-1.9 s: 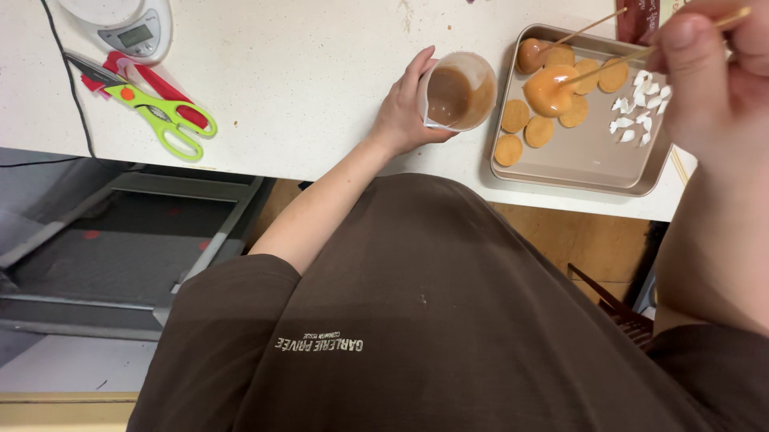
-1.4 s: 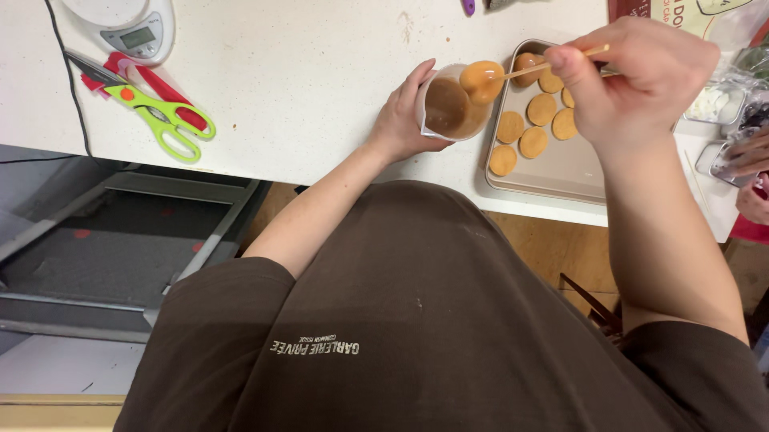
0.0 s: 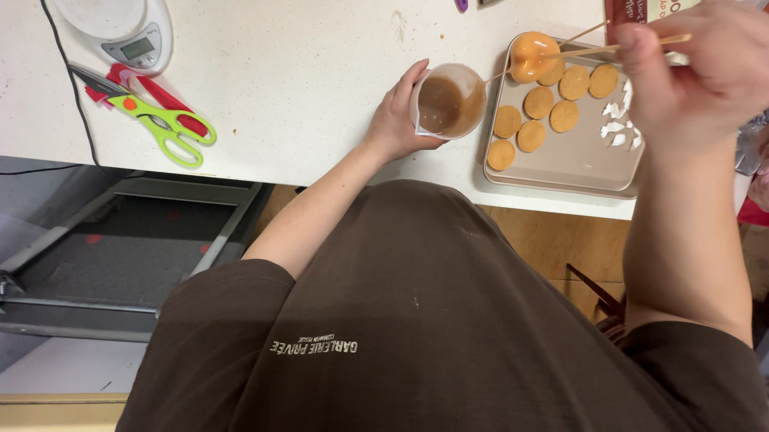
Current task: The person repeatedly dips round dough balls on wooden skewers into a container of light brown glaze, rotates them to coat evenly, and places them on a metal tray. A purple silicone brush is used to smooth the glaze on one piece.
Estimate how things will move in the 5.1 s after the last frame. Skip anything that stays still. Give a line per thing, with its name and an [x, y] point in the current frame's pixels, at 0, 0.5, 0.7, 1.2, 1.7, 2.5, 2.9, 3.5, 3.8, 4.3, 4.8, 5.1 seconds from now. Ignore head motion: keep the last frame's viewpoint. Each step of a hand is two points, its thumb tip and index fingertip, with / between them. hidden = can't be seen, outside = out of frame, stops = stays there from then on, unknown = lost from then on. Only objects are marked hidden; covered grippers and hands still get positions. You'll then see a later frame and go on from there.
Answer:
glazed dough ball on wooden skewer: [535, 58] [470, 91] [453, 89] [447, 96] [446, 97] [487, 114] [526, 97] [481, 68] [461, 77] [420, 88] [412, 83] [425, 69]
clear plastic measuring cup of glaze: [448, 102] [438, 108] [432, 104] [426, 100] [424, 98] [428, 100] [430, 98] [443, 94] [443, 94] [430, 102] [424, 105] [421, 102]
left hand: [445, 141]/[425, 61] [433, 147]/[425, 68] [427, 139]/[418, 61] [420, 139]/[413, 58] [420, 137]/[411, 56] [419, 137]/[412, 57] [419, 147]/[412, 55] [416, 147]/[404, 62] [415, 148]/[404, 67] [411, 142]/[411, 64] [410, 138]/[414, 67] [410, 136]/[413, 63]
right hand: [621, 47]/[636, 55] [598, 62]/[582, 84] [556, 74]/[542, 96] [508, 86]/[508, 102] [492, 95]/[506, 105] [526, 105]/[539, 117] [604, 113]/[605, 124] [571, 82]/[564, 91] [536, 89]/[536, 90] [449, 103]/[452, 99] [457, 102]/[462, 100] [506, 82]/[501, 98]

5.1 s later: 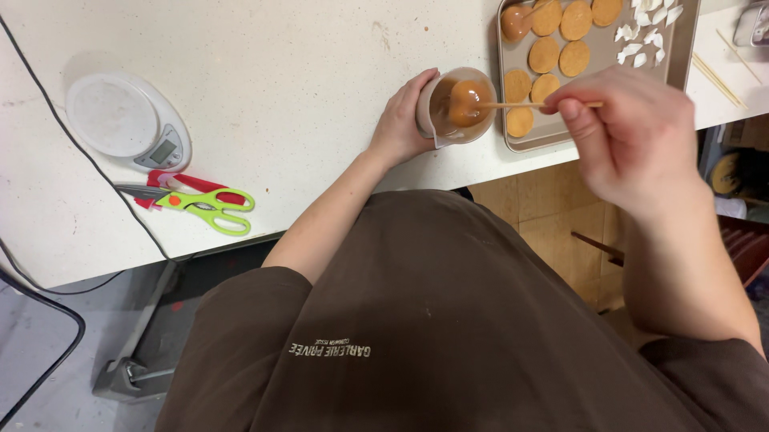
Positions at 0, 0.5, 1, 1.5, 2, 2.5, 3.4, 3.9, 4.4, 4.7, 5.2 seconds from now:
glazed dough ball on wooden skewer: [470, 103] [480, 95] [456, 108] [457, 111] [474, 96] [455, 107] [461, 115] [475, 98] [472, 98] [475, 91] [494, 88]
right hand: [566, 94]/[563, 109] [608, 84]/[594, 97] [471, 113]/[476, 110] [475, 110]/[478, 107] [570, 80]/[564, 100] [512, 88]/[515, 99] [479, 113]/[482, 111] [561, 84]/[556, 104] [552, 79]/[550, 100] [596, 71]/[583, 93] [611, 47]/[586, 67]

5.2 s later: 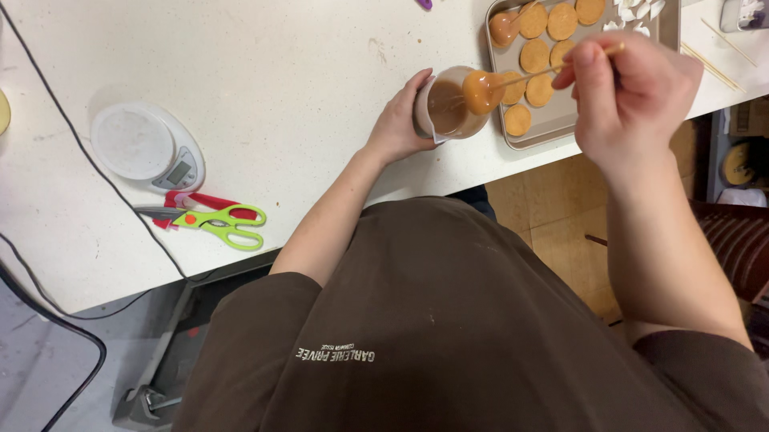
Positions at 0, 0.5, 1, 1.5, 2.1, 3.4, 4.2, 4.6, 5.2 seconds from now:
glazed dough ball on wooden skewer: [483, 91] [468, 95] [442, 108] [445, 105] [461, 104] [458, 101] [470, 93] stops
right hand: [592, 43]/[571, 64] [537, 41]/[531, 65] [471, 90]/[478, 97] [506, 83]/[506, 99] [543, 64]/[535, 81] [539, 67]/[532, 89] [534, 58]/[533, 81] [550, 61]/[545, 83] [579, 67]/[573, 83]

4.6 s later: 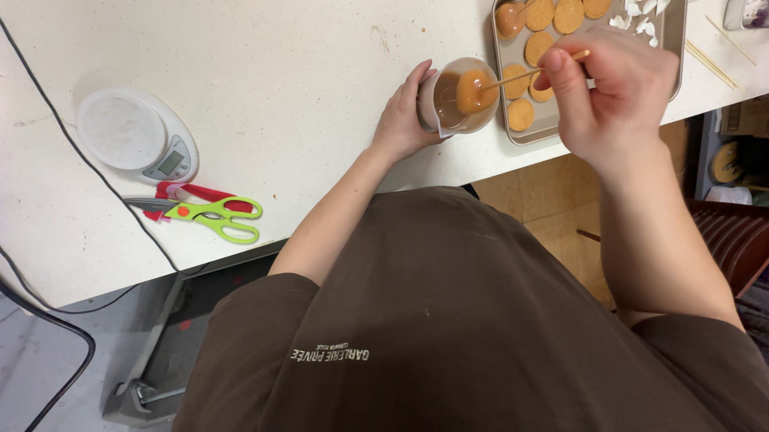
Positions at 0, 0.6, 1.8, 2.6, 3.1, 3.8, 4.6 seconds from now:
glazed dough ball on wooden skewer: [477, 91] [474, 88] [472, 100] [468, 112] [485, 120] [489, 95] [474, 105]
right hand: [558, 50]/[552, 74] [587, 57]/[580, 75] [523, 70]/[531, 76] [491, 54]/[497, 64] [523, 76]/[532, 82] [582, 62]/[587, 75] [526, 87]/[541, 88]

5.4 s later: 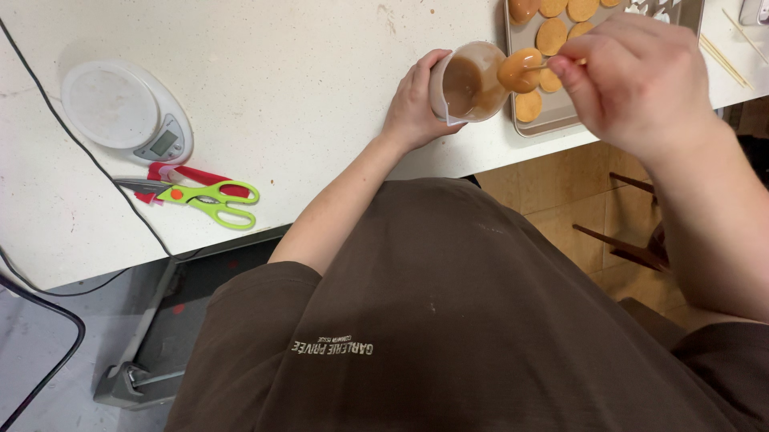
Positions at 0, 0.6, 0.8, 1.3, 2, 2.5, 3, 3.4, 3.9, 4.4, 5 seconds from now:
glazed dough ball on wooden skewer: [520, 71] [544, 77] [524, 79] [514, 74] [506, 93] [519, 95] [548, 100] [508, 86] [495, 95] [500, 102] [550, 105]
right hand: [568, 63]/[582, 66] [652, 44]/[650, 53] [643, 32]/[637, 44] [589, 40]/[617, 47] [531, 50]/[557, 65] [538, 56]/[564, 74] [589, 57]/[609, 71] [629, 48]/[624, 62] [576, 27]/[578, 49] [544, 43]/[559, 59] [645, 57]/[639, 66]

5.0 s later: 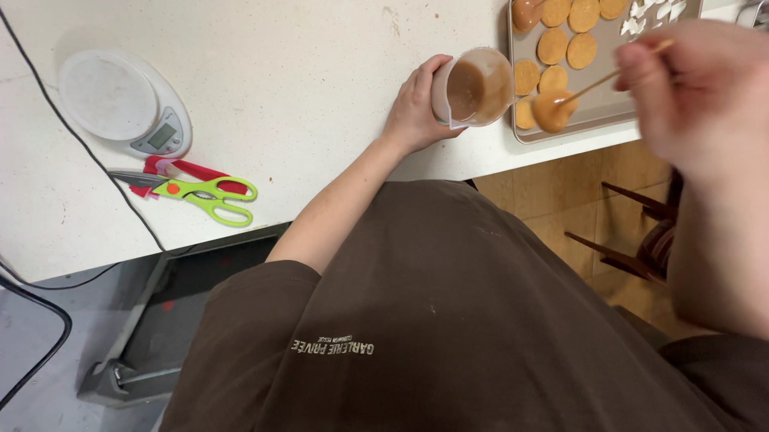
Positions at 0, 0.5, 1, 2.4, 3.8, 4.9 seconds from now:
glazed dough ball on wooden skewer: [553, 109] [532, 90] [508, 91] [528, 73] [522, 103] [509, 124]
clear plastic measuring cup of glaze: [472, 89] [471, 87] [469, 85] [467, 83] [453, 98] [480, 93]
left hand: [467, 126]/[449, 58] [464, 125]/[448, 57] [467, 124]/[447, 57] [463, 127]/[444, 57] [457, 130]/[433, 84] [470, 131]/[444, 83]
right hand: [647, 65]/[641, 74] [681, 44]/[662, 61] [560, 67]/[574, 80] [686, 30]/[662, 47] [606, 53]/[604, 54] [588, 76]/[583, 71]

